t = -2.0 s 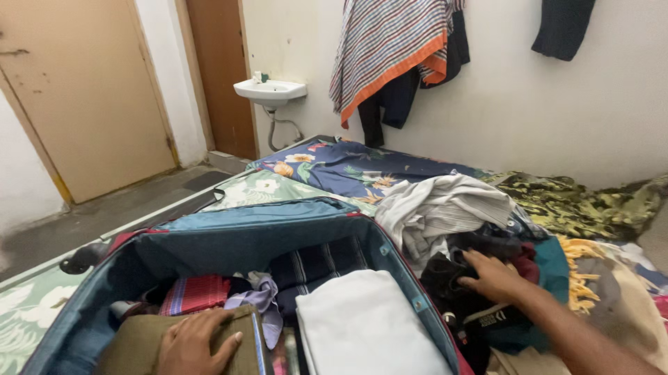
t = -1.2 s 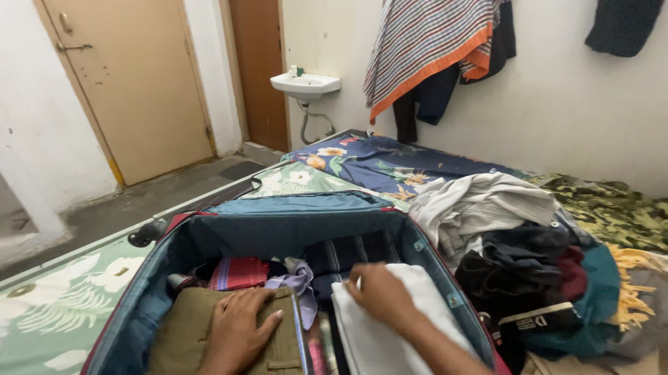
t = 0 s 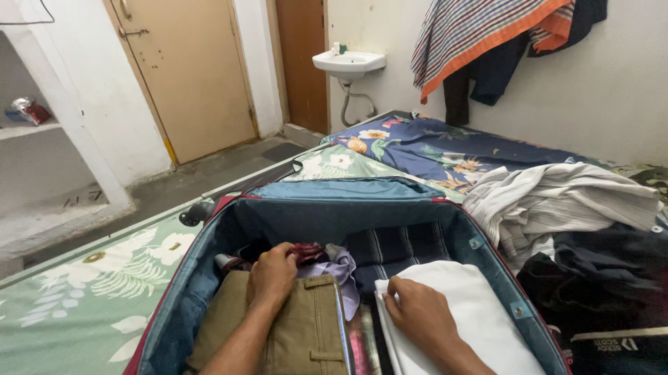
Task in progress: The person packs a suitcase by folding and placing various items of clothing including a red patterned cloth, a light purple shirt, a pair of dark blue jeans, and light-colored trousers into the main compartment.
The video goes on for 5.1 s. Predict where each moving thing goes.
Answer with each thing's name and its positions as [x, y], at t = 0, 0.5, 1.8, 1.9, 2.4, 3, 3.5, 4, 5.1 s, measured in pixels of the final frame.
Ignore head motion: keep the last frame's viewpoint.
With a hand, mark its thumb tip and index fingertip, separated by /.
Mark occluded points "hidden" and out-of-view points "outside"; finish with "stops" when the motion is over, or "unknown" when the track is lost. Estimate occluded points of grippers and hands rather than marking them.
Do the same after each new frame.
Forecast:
red checked cloth: [303, 253] [365, 279] [370, 275] [371, 281] [400, 291] [355, 277] [356, 315] [376, 306] [389, 305]
left hand: [294, 255]/[292, 249] [346, 279]/[346, 269] [310, 269]/[313, 265] [316, 269]/[321, 265] [367, 292]/[371, 284] [304, 263]/[313, 258] [308, 268]/[318, 255] [334, 278]/[353, 251] [357, 288]/[383, 265]
right hand: [386, 296]/[393, 295] [376, 295]/[384, 295] [454, 267]/[465, 253] [449, 266]/[457, 251] [380, 311]/[375, 292] [399, 311]/[404, 307] [379, 299]/[395, 308] [343, 355]/[360, 344] [352, 346]/[356, 337]

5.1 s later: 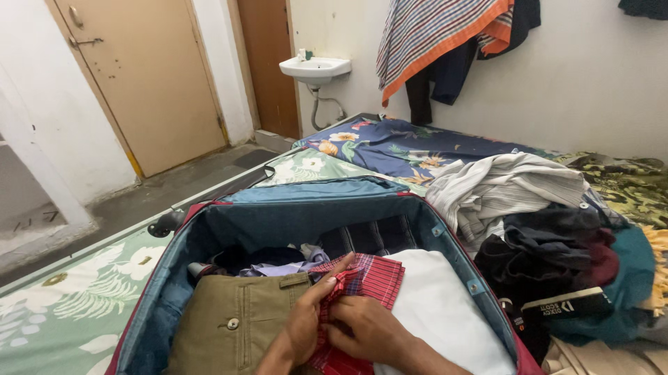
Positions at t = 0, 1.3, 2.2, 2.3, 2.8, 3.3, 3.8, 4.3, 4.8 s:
red checked cloth: [360, 292] [357, 298] [349, 282] [343, 285] [355, 290] [354, 288] [352, 283] [344, 276] [357, 285]
left hand: [330, 279]/[354, 257] [328, 272]/[332, 279] [311, 261]/[310, 266] [311, 263]/[312, 265] [332, 276]/[335, 271] [337, 279]/[336, 285] [331, 277]/[331, 280] [286, 262]/[289, 263] [303, 264]/[299, 256]
right hand: [329, 333]/[332, 325] [357, 271]/[367, 282] [383, 255]/[387, 255] [372, 270]/[372, 267] [335, 308]/[346, 305] [335, 316]/[346, 315] [342, 295]/[349, 306] [401, 243]/[395, 250] [420, 243]/[414, 240]

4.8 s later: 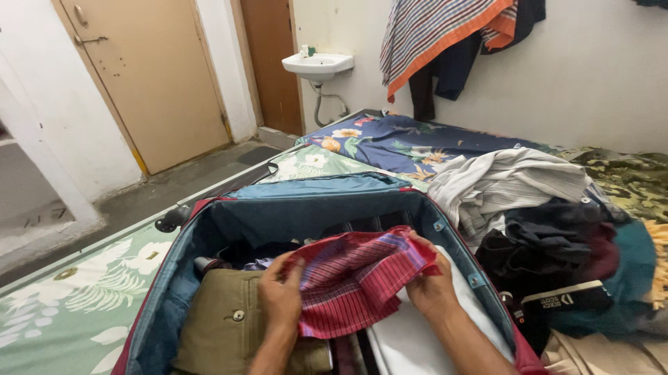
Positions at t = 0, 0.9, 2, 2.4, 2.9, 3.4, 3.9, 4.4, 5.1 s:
red checked cloth: [357, 279] [332, 283] [331, 290] [330, 290] [335, 293] [341, 301] [340, 296] [345, 300] [323, 303]
left hand: [303, 259]/[300, 250] [260, 269]/[254, 250] [240, 256]/[273, 240] [227, 256]/[251, 245] [248, 278]/[240, 251] [327, 263]/[318, 254] [294, 271]/[292, 270] [279, 262]/[277, 263] [276, 265]/[276, 241]
right hand: [420, 237]/[413, 234] [374, 261]/[369, 262] [369, 257]/[383, 233] [374, 257]/[372, 252] [432, 235]/[424, 236] [406, 244]/[407, 249] [403, 241]/[405, 246] [435, 236]/[440, 242] [341, 311]/[336, 295]

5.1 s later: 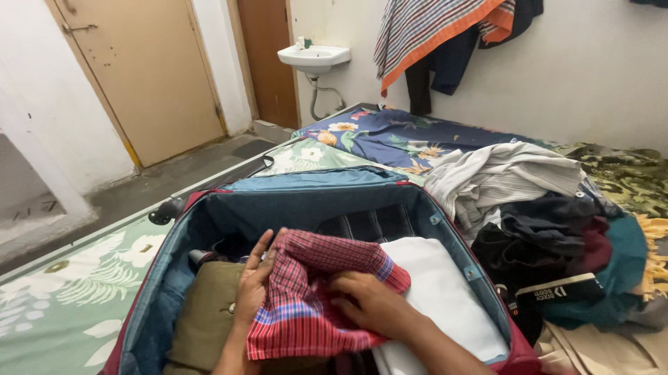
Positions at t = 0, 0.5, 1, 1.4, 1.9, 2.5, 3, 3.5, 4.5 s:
red checked cloth: [316, 292] [314, 287] [358, 296] [432, 267] [382, 327] [326, 337] [364, 297] [338, 287] [421, 219]
left hand: [269, 255]/[270, 231] [245, 257]/[253, 249] [325, 310]/[321, 261] [279, 277]/[279, 271] [272, 265]/[281, 261] [261, 262]/[264, 259] [335, 305]/[315, 252] [311, 277]/[314, 257] [316, 287]/[308, 274]
right hand: [334, 300]/[329, 284] [362, 259]/[356, 258] [379, 233]/[370, 238] [516, 166]/[505, 166] [444, 242]/[440, 227] [359, 327]/[349, 323] [386, 237]/[377, 239] [382, 238]/[386, 252] [461, 216]/[445, 215]

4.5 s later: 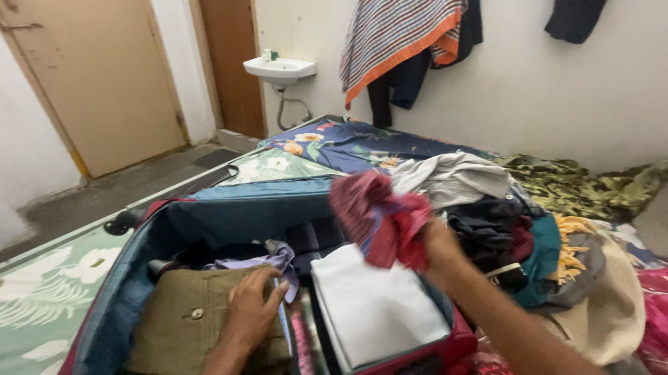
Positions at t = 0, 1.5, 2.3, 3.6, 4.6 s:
red checked cloth: [380, 220] [482, 194] stops
light purple cloth: [267, 262] [267, 262] [245, 257] [310, 267] [300, 260]
left hand: [285, 285]/[277, 274] [288, 309]/[262, 271] [259, 272]/[257, 261] [289, 295]/[288, 259] [236, 256]/[240, 253]
right hand: [414, 216]/[401, 216] [428, 197]/[439, 202] [276, 270]/[262, 247] [325, 279]/[320, 261] [347, 259]/[347, 243]

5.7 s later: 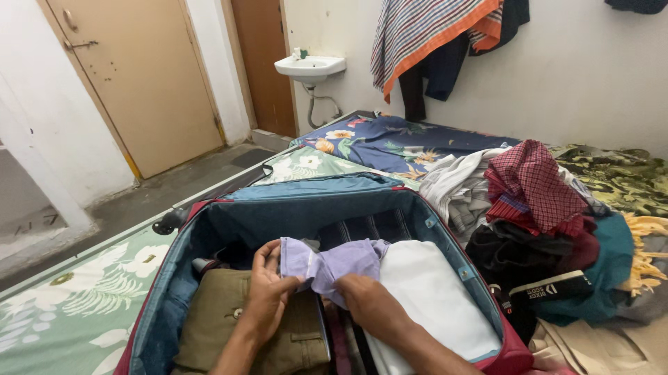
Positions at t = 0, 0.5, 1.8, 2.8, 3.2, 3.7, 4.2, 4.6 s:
light purple cloth: [332, 267] [338, 273] [354, 257] [364, 267] [356, 273] [378, 279] [355, 298] [371, 296]
left hand: [301, 276]/[281, 239] [298, 289]/[300, 242] [272, 264]/[259, 239] [279, 276]/[281, 238] [268, 272]/[264, 251] [274, 273]/[283, 269] [277, 279]/[258, 247] [269, 272]/[250, 243]
right hand: [344, 292]/[338, 287] [357, 265]/[357, 266] [439, 242]/[422, 239] [433, 241]/[417, 243] [417, 240]/[406, 246] [479, 231]/[464, 230] [436, 250]/[432, 251] [391, 282]/[397, 256]

